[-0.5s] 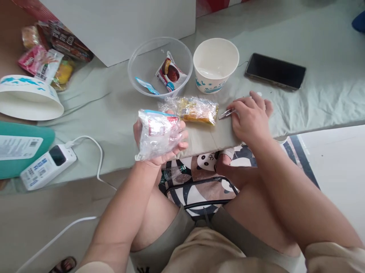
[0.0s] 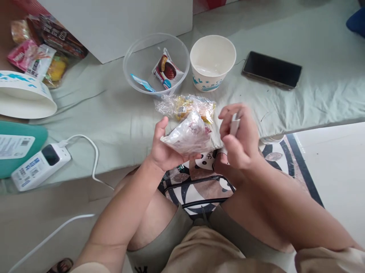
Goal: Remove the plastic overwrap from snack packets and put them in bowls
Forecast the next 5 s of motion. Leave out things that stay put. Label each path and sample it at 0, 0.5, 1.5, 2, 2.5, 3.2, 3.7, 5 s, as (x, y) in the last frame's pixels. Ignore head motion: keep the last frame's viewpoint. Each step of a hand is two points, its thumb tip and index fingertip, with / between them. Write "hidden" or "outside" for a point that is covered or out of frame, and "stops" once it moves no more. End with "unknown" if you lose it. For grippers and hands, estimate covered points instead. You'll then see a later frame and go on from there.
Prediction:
red, white and blue snack packet bundle: (187, 133) (202, 125) (191, 123) (170, 116) (186, 119) (205, 122) (195, 121) (181, 134)
clear plastic wrap: (189, 133) (206, 124) (195, 121) (175, 117) (188, 122) (189, 123) (168, 108) (183, 108)
white utility knife: (234, 126) (234, 116) (203, 135) (223, 122) (238, 102) (246, 117) stops
left hand: (166, 111)/(200, 126) (201, 144)/(208, 135) (202, 144)/(183, 113) (178, 131)/(164, 108) (187, 134)/(174, 108) (171, 117)/(170, 123) (181, 127)/(186, 120) (194, 134)/(196, 120)
right hand: (209, 144)/(212, 127) (204, 124)/(224, 123) (202, 135)/(209, 145) (219, 121)/(228, 133) (229, 108)/(228, 98) (210, 121)/(207, 116) (208, 125)/(208, 116) (197, 145)/(204, 149)

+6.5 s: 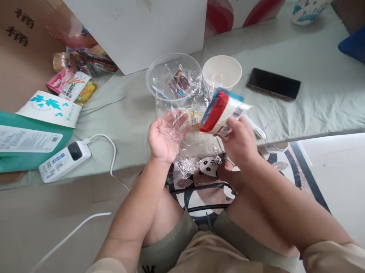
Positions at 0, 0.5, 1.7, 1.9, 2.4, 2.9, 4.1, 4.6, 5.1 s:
red, white and blue snack packet bundle: (224, 114) (183, 67) (167, 85) stops
clear plastic wrap: (184, 121) (197, 135) (198, 131) (197, 131) (197, 138) (203, 131) (186, 159) (210, 126) (213, 145)
left hand: (161, 116)/(174, 112) (186, 121)/(199, 131) (162, 123)/(156, 125) (154, 121)/(147, 121) (158, 121)/(157, 121) (147, 114)/(147, 115) (181, 150)/(186, 132) (198, 142)/(204, 132) (194, 134)/(192, 133)
right hand: (226, 119)/(218, 113) (200, 30)/(208, 38) (234, 110)/(233, 116) (241, 103)/(240, 112) (246, 105)/(243, 107) (253, 115)/(251, 121) (208, 163)/(201, 157) (214, 130)/(209, 126) (217, 140)/(216, 144)

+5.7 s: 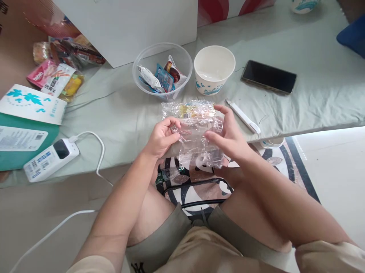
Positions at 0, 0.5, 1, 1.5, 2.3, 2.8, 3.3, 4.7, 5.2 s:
clear plastic wrap: (198, 142) (190, 131) (190, 139) (190, 129) (198, 125) (242, 56) hidden (212, 72) (212, 72)
yellow and blue snack packet bundle: (197, 111) (197, 111) (197, 111) (197, 111) (197, 111) (197, 111) (197, 111) (188, 111) (187, 109)
left hand: (182, 136)/(177, 130) (181, 133)/(175, 112) (170, 128)/(170, 131) (176, 132)/(166, 122) (192, 126)/(191, 125) (155, 112)/(157, 120) (148, 112)/(150, 120) (187, 122)/(190, 116) (191, 123)/(185, 120)
right hand: (206, 130)/(210, 108) (201, 135)/(204, 134) (213, 128)/(209, 132) (200, 134)/(205, 129) (202, 132)/(207, 118) (229, 72)/(242, 76) unknown

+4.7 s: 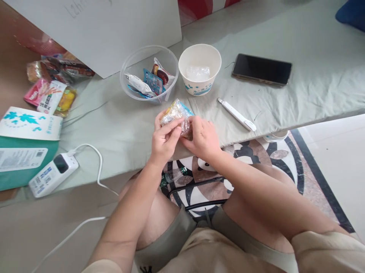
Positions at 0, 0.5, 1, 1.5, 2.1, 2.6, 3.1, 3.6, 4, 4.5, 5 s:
white utility knife: (237, 115) (237, 115) (234, 110) (187, 124) (186, 127) (183, 135) (205, 119) (222, 111) stops
yellow and blue snack packet bundle: (178, 116) (174, 115) (176, 121) (180, 119) (173, 119) (156, 117) (167, 130) (179, 133) (182, 136) (186, 134) (188, 131)
clear plastic wrap: (178, 116) (175, 115) (177, 121) (181, 119) (173, 118) (156, 117) (167, 128) (180, 131) (182, 136) (188, 129) (187, 131)
left hand: (176, 127)/(181, 120) (180, 129)/(176, 125) (176, 127)/(161, 111) (182, 128)/(168, 112) (175, 128)/(160, 113) (148, 123)/(134, 113) (165, 130)/(152, 134) (174, 141)/(169, 125) (183, 144)/(176, 132) (164, 131)/(160, 134) (171, 136)/(166, 133)
right hand: (181, 134)/(185, 126) (186, 134)/(175, 131) (230, 115)/(234, 112) (188, 131)/(192, 140) (188, 135)/(194, 145) (186, 139)/(191, 148) (210, 121)/(209, 119) (184, 142)/(180, 118) (188, 135)/(183, 132) (210, 113)/(206, 118) (229, 116)/(227, 94)

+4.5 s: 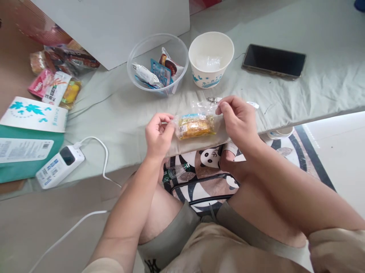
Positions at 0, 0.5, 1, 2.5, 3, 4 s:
yellow and blue snack packet bundle: (196, 126) (198, 123) (191, 118) (200, 123) (206, 127) (203, 139)
clear plastic wrap: (197, 121) (195, 123) (181, 120) (186, 132) (180, 137) (184, 153)
left hand: (172, 122)/(168, 126) (179, 128)/(174, 125) (175, 127)/(175, 128) (167, 119)/(165, 127) (161, 116)/(164, 129) (121, 110)/(150, 120)
right hand: (221, 104)/(216, 109) (240, 107)/(240, 84) (210, 121)/(192, 114) (198, 125)/(201, 127) (205, 135)/(198, 128) (211, 141)/(202, 138)

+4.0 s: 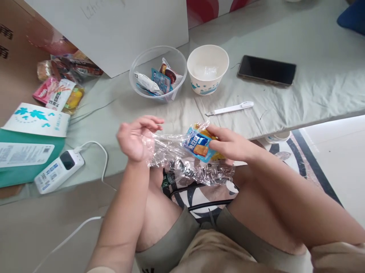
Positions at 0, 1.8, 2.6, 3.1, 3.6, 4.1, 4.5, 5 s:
yellow and blue snack packet bundle: (202, 143) (153, 74) stops
clear plastic wrap: (182, 158) (186, 139) (196, 133) (195, 124) (187, 124) (182, 123) (189, 128) (196, 127)
left hand: (123, 117)/(150, 126) (157, 116)/(156, 126) (175, 135)/(168, 119) (157, 124)/(154, 113) (162, 122)/(159, 123) (143, 115)/(141, 120) (142, 115)/(135, 119) (151, 125)/(144, 119)

